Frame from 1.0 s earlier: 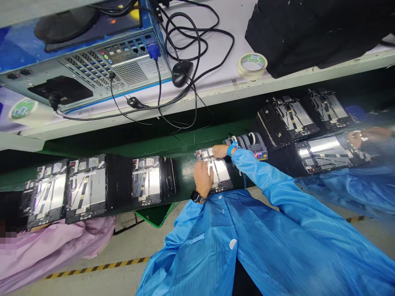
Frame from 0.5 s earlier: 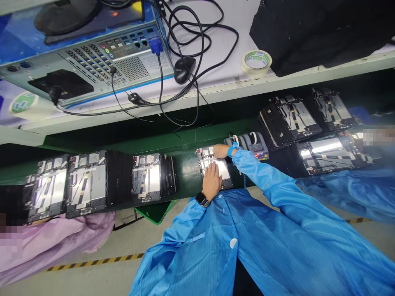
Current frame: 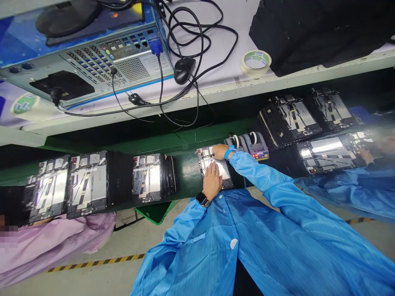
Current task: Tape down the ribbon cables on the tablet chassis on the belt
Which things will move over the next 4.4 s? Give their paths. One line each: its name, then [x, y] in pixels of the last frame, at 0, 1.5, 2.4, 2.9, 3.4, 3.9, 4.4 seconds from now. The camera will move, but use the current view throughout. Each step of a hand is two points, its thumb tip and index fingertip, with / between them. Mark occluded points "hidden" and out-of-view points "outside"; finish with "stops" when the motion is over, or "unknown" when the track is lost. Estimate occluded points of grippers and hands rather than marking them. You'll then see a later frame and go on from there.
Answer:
short tape strip: hidden [258, 163] [268, 165] [241, 138] [226, 131] stops
short tape strip: hidden hidden [258, 165] [235, 148] [224, 138] [223, 141] [221, 145]
left hand: [221, 176]/[219, 164] [219, 170]/[217, 160] [215, 151]/[213, 144] [215, 149]/[212, 144] [217, 150]/[215, 144] stops
right hand: [214, 159]/[214, 156] [258, 161]/[258, 165] [260, 165]/[266, 166] [233, 152]/[242, 140] [220, 148]/[226, 132] [221, 151]/[226, 132] [220, 152]/[227, 133]

